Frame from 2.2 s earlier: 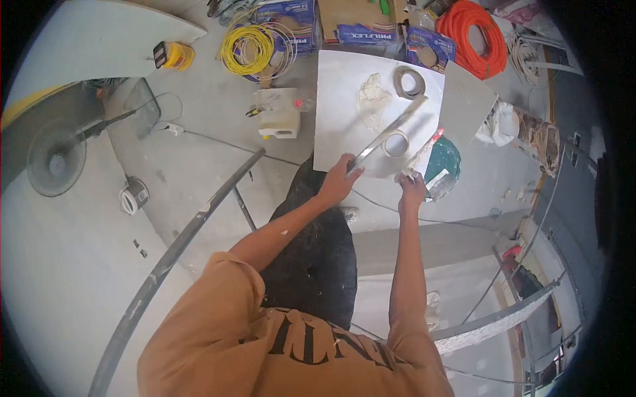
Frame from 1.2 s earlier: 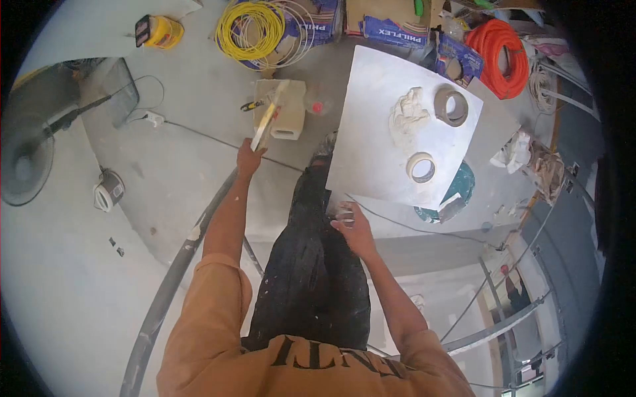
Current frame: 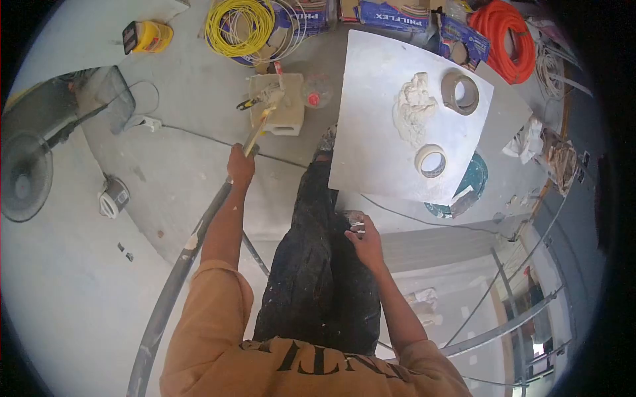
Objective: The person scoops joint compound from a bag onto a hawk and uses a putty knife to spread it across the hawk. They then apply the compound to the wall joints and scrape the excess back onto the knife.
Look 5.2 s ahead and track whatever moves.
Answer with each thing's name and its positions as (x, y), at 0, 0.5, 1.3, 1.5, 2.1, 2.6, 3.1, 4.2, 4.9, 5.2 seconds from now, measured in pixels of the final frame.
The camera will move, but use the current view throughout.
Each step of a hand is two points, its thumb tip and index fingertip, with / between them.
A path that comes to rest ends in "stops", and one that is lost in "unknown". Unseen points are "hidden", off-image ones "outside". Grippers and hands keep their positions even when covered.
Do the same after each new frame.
white square board: (407, 117) (407, 117) (407, 117) (407, 117) (424, 126) (440, 125) (440, 125) (420, 129) (477, 339) (449, 394)
long metal bar: (258, 131) (231, 129) (250, 119) (250, 119) (250, 119) (250, 119) (250, 119) hidden hidden hidden
cream masking tape roll: (430, 161) (430, 161) (430, 161) (430, 161) (436, 157) (458, 90) (356, 107) hidden hidden hidden
brown tape roll: (459, 92) (459, 92) (459, 92) (459, 92) (459, 92) (459, 92) (362, 125) hidden hidden hidden
lump of dried joint compound: (414, 107) (414, 107) (414, 107) (414, 107) (414, 107) (414, 107) (414, 107) (393, 105) (498, 301) (473, 374)
left hand: (251, 149)/(239, 144) (229, 139)/(223, 129) (303, 123)/(293, 109) (332, 120)/(326, 108) (331, 108)/(336, 114) (313, 131)/(316, 131) (366, 108)/(352, 73) (333, 109)/(337, 111) (546, 281)/(541, 264) (509, 371)/(509, 360)
right hand: (349, 232)/(357, 215) (359, 237)/(367, 222) (383, 220)/(389, 211) (433, 205)/(444, 204) (435, 174)/(466, 152) (455, 100)/(486, 81) (367, 136)/(403, 72) (463, 185)/(461, 189) (416, 382)/(407, 365) outside/(396, 396)

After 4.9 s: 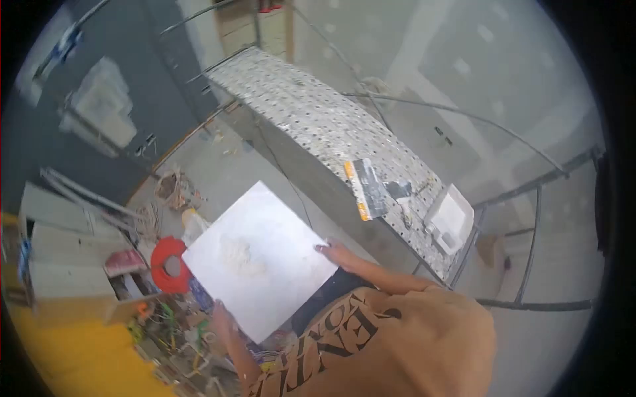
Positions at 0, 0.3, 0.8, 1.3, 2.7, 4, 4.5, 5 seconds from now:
white square board: (258, 260) (299, 179) (322, 122) (318, 115) (315, 112) (314, 109) stops
wide putty knife: (400, 195) (400, 195) (400, 195) (352, 149) (326, 95) (325, 113) (311, 106) (311, 96)
lump of dried joint compound: (243, 258) (273, 169) (312, 110) (319, 108) (319, 108) (320, 105) (315, 106) (314, 100)
left hand: (216, 301)/(218, 297) (226, 197)/(229, 199) (272, 88)/(268, 95) (291, 85)/(288, 80) (287, 110)/(282, 83) (287, 108)/(280, 83) (287, 109)/(280, 83) (294, 99)/(288, 82)
right hand: (315, 246)/(324, 242) (364, 194)/(360, 195) (405, 215)/(414, 201) (358, 159)/(367, 155) (332, 90)/(332, 92) (330, 113)/(331, 108) (313, 103)/(315, 99) (314, 92)/(317, 91)

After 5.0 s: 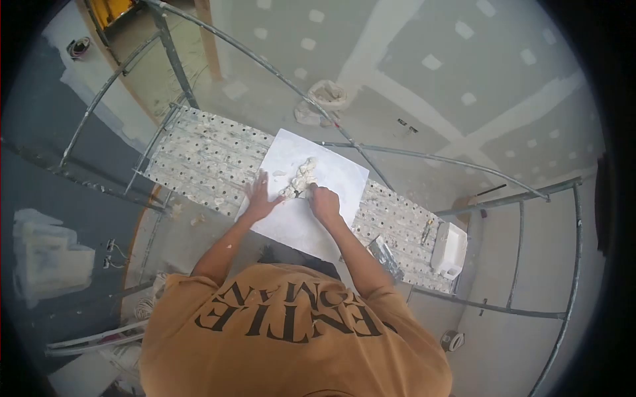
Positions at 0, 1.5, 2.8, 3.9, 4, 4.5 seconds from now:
wide putty knife: (305, 192) (356, 213) (350, 219) (344, 218) (351, 209) (300, 165)
lump of dried joint compound: (299, 179) (278, 174) (342, 65) hidden hidden hidden
left hand: (284, 197)/(264, 171) (297, 179)/(292, 162) (356, 68)/(347, 51) (279, 174)/(282, 163) (279, 183)/(279, 168) (284, 233)/(264, 198)
right hand: (314, 194)/(315, 188) (364, 229)/(373, 220) (356, 236)/(365, 232) (357, 232)/(362, 223) (364, 221)/(367, 213) (320, 156)/(314, 149)

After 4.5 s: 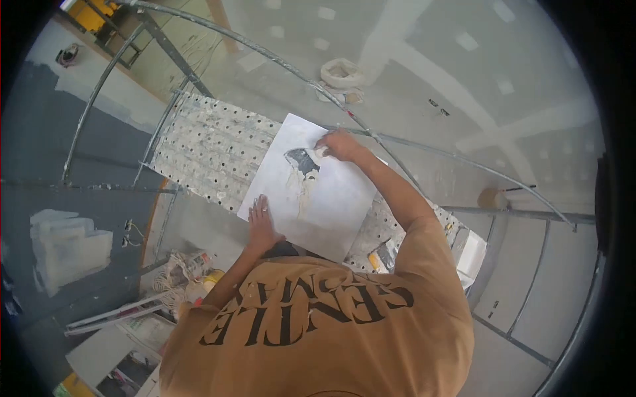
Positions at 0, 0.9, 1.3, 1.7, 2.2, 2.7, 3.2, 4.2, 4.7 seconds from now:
white square board: (310, 189) (310, 187) (309, 188) (309, 188) (312, 186) (312, 188) (314, 187) (349, 222) (417, 338)
wide putty knife: (306, 160) (295, 175) (313, 180) (330, 178) (376, 207) (324, 196) (353, 212) (333, 329) (316, 358)
left hand: (284, 234)/(264, 197) (297, 219)/(274, 190) (290, 201)/(286, 185) (320, 198)/(321, 191) (249, 205)/(241, 198) (245, 212)/(236, 206) (249, 211)/(258, 204) (272, 183)/(285, 184) (412, 293)/(414, 297)
right hand: (329, 150)/(322, 142) (313, 159)/(304, 156) (341, 185)/(335, 178) (350, 195)/(353, 182) (393, 219)/(399, 209) (345, 199)/(344, 189) (368, 226)/(371, 216) (320, 333)/(319, 334) (308, 357)/(307, 356)

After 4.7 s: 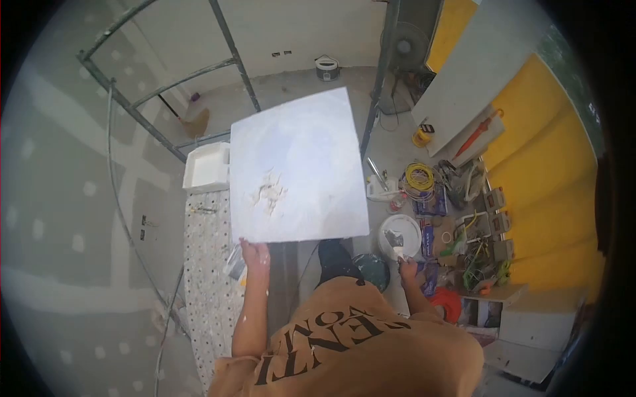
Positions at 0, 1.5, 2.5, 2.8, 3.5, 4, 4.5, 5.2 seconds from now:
white square board: (297, 171) (290, 84) (215, 75) (187, 97) (152, 140) (132, 170) (124, 221) (135, 272)
wide putty knife: (396, 243) hidden (244, 25) (189, 49) (137, 109) (113, 149) (108, 198) (114, 250)
left hand: (241, 234)/(249, 223) (261, 95)/(265, 95) (200, 93)/(202, 94) (182, 109)/(186, 115) (159, 153)/(163, 157) (136, 170)/(138, 176) (127, 223)/(132, 229) (135, 291)/(142, 295)
right hand: (398, 255)/(400, 254) (338, 78)/(342, 81) (248, 28)/(249, 26) (195, 49)/(194, 49) (144, 105)/(139, 106) (121, 144)/(119, 146) (114, 195)/(112, 197) (118, 248)/(119, 250)

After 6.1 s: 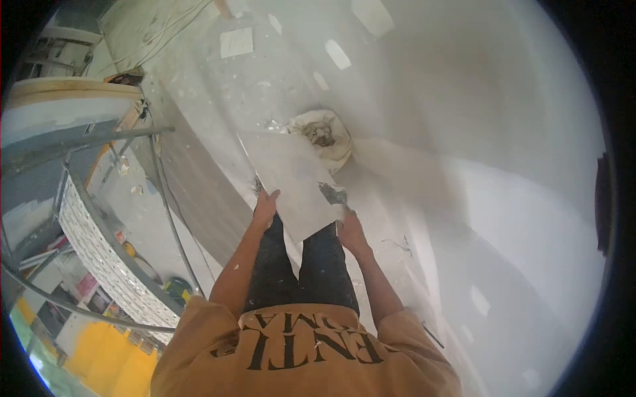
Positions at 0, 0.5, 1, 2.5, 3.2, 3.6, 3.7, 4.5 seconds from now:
white square board: (290, 182) (293, 193) (289, 200) (208, 171) (215, 158) (217, 153) (217, 153) (230, 144)
wide putty knife: (335, 197) (303, 155) (308, 156) (303, 117) (299, 113) (270, 125) (261, 129) (302, 122)
white sack of debris: (321, 139) (321, 139) (321, 139) (321, 153) (343, 160) stops
left hand: (278, 187)/(276, 181) (284, 199)/(280, 191) (277, 218)/(272, 211) (202, 194)/(195, 197) (195, 179)/(190, 181) (199, 177)/(193, 181) (201, 177)/(195, 181) (206, 184)/(198, 186)
right hand: (337, 219)/(344, 206) (310, 162)/(313, 161) (314, 164)/(317, 162) (309, 129)/(314, 119) (307, 107)/(303, 104) (279, 121)/(275, 118) (271, 125)/(268, 123) (317, 125)/(314, 116)

